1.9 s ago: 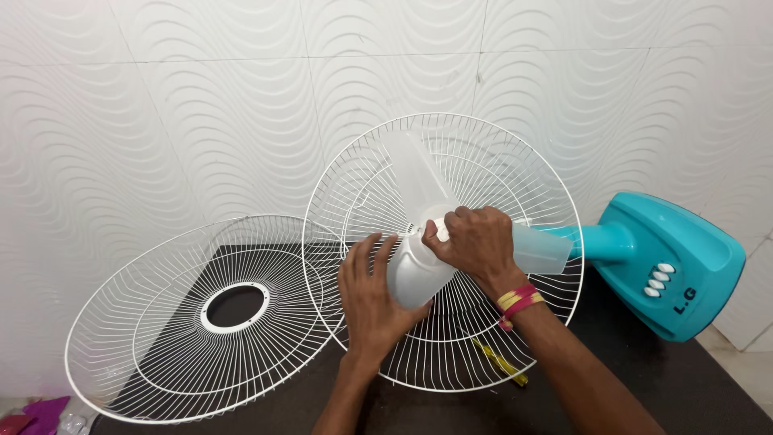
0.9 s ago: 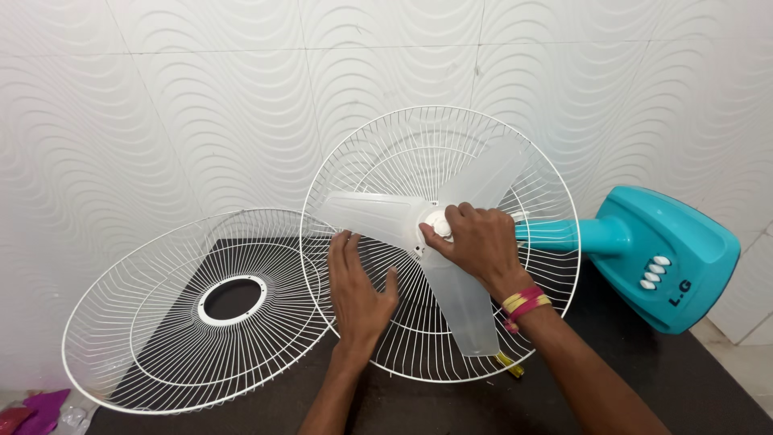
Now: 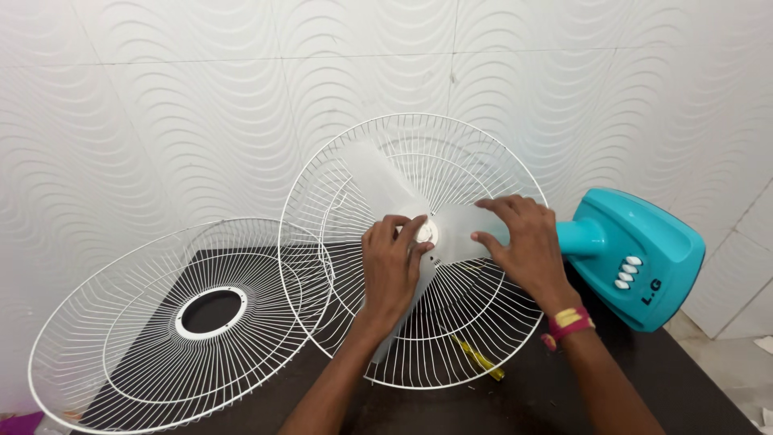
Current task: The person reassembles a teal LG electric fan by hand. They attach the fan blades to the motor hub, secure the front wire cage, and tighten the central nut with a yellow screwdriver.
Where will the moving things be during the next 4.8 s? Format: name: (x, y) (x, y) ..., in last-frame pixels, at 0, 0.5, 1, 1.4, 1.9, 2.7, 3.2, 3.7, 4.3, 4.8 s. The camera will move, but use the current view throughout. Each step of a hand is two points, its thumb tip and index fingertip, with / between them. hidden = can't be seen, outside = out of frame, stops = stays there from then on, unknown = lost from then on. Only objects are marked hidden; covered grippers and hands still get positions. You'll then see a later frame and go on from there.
left hand: (430, 243)/(423, 218) (424, 246)/(429, 223) (423, 254)/(432, 226) (437, 219)/(419, 223) (431, 227)/(415, 237) (435, 223)/(417, 235) stops
right hand: (474, 236)/(481, 204) (481, 265)/(493, 240) (469, 294)/(487, 276) (450, 307)/(473, 311) (485, 236)/(500, 244) (459, 209)/(487, 223) (462, 216)/(486, 231) (464, 222)/(488, 242) (466, 238)/(488, 260) (465, 256)/(483, 279)

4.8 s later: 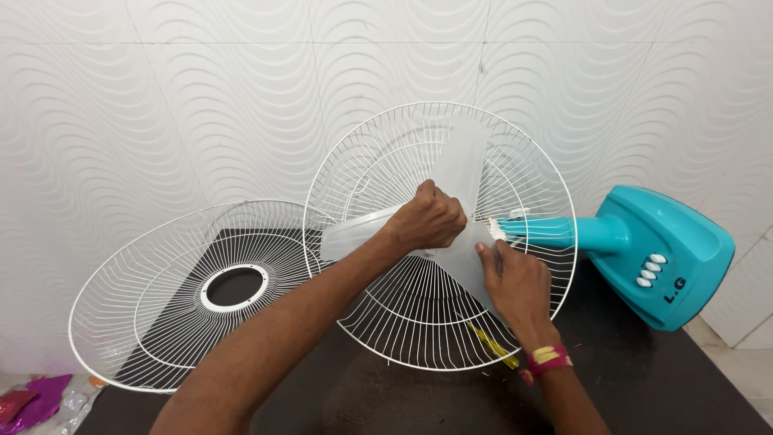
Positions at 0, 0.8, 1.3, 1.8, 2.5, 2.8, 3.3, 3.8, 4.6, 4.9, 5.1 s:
right hand: (479, 246)/(496, 270) (454, 272)/(470, 295) (443, 275)/(456, 306) (423, 285)/(447, 310) (470, 197)/(484, 194) (472, 211)/(498, 220) (476, 223)/(503, 245) (476, 235)/(496, 257) (476, 244)/(488, 261) (474, 250)/(485, 263) (474, 253)/(484, 269)

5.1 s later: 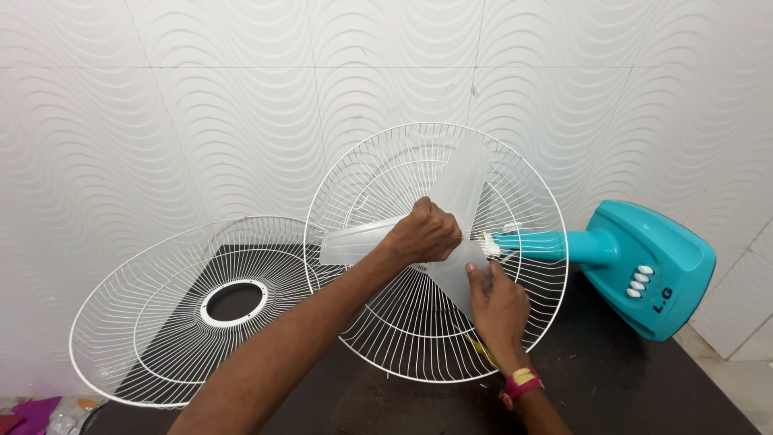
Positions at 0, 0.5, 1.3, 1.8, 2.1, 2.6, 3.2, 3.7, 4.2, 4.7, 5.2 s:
left hand: (445, 226)/(427, 237) (446, 227)/(428, 237) (450, 231)/(426, 236) (448, 229)/(427, 236) (450, 227)/(427, 235) (452, 228)/(427, 235) (444, 225)/(428, 235) (445, 223)/(426, 234) (441, 224)/(425, 235) (448, 227)/(426, 235) (468, 249)/(461, 195)
right hand: (470, 266)/(481, 281) (468, 270)/(477, 288) (451, 279)/(455, 291) (429, 295)/(441, 312) (421, 294)/(427, 315) (483, 199)/(497, 200) (476, 210)/(481, 212) (477, 240)/(485, 237) (471, 254)/(486, 251) stops

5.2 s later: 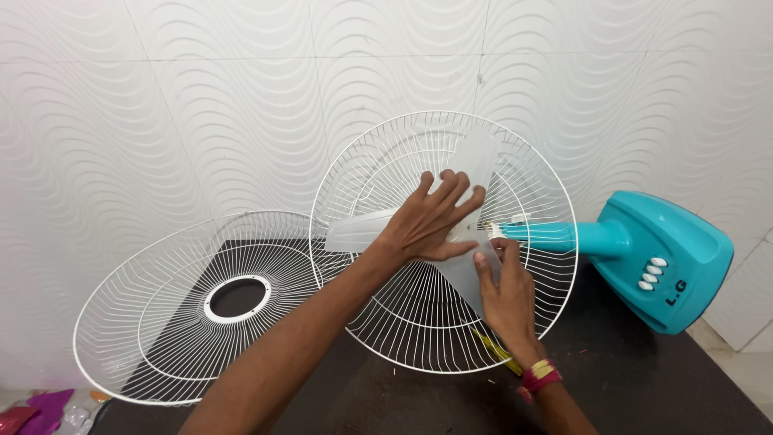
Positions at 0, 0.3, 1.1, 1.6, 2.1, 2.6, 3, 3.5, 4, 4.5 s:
left hand: (475, 243)/(468, 188) (463, 215)/(435, 224) (458, 219)/(433, 224) (456, 218)/(432, 224) (448, 219)/(431, 225) (447, 218)/(431, 226) (447, 220)/(431, 226) (461, 224)/(435, 226) stops
right hand: (479, 254)/(493, 249) (495, 240)/(498, 241) (452, 193)/(443, 169) (464, 197)/(466, 176) (489, 221)/(493, 198) (494, 261)/(502, 244) (475, 289)/(486, 267) (501, 270)/(506, 252) (505, 203)/(501, 189) (440, 166)/(447, 146)

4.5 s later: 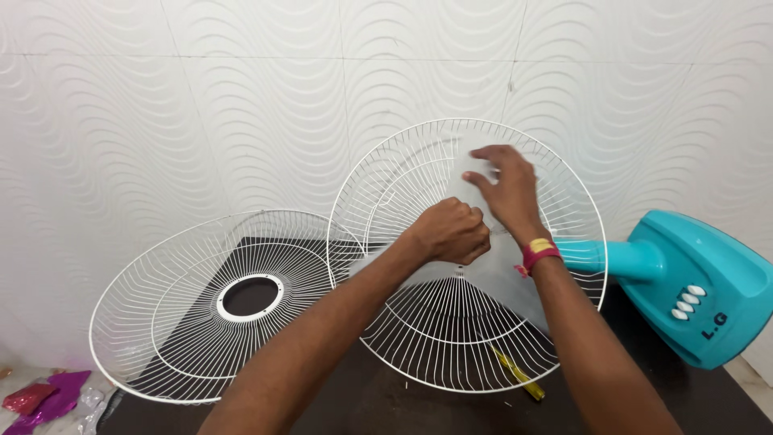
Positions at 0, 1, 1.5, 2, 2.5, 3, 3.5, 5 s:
left hand: (483, 241)/(456, 236) (491, 237)/(461, 228) (474, 246)/(489, 225) (494, 259)/(511, 226) (500, 250)/(484, 221) (444, 220)/(442, 200) (482, 255)/(462, 211) (484, 214)/(464, 227)
right hand: (465, 175)/(473, 155) (502, 224)/(519, 196) (512, 193)/(535, 164) (505, 201)/(497, 180) (509, 203)/(502, 181) (511, 208)/(504, 183) stops

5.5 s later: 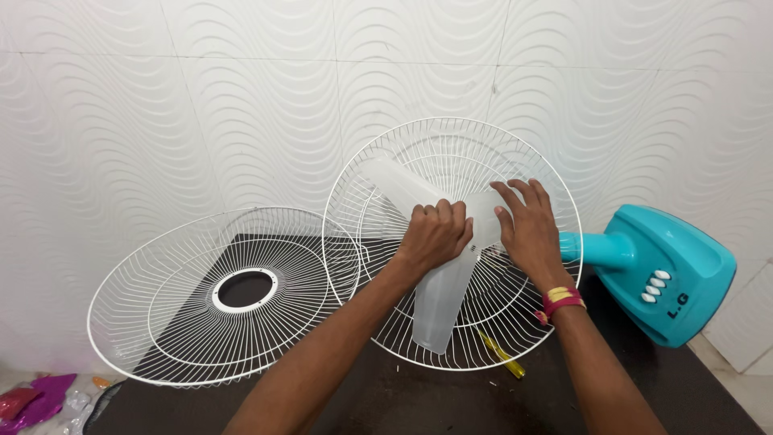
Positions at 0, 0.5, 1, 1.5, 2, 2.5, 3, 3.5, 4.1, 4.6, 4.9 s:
left hand: (469, 220)/(447, 221) (471, 226)/(440, 233) (464, 230)/(443, 219) (451, 244)/(464, 226) (466, 235)/(460, 224) (472, 231)/(461, 221) (458, 242)/(462, 224) (462, 239)/(460, 223) stops
right hand: (499, 208)/(495, 183) (501, 210)/(495, 184) (502, 213)/(497, 186) (503, 214)/(498, 185) (503, 218)/(502, 189) (505, 228)/(506, 198) (505, 228)/(507, 199) (505, 233)/(510, 203) (504, 246)/(514, 220) (500, 255)/(519, 229) (499, 242)/(511, 223)

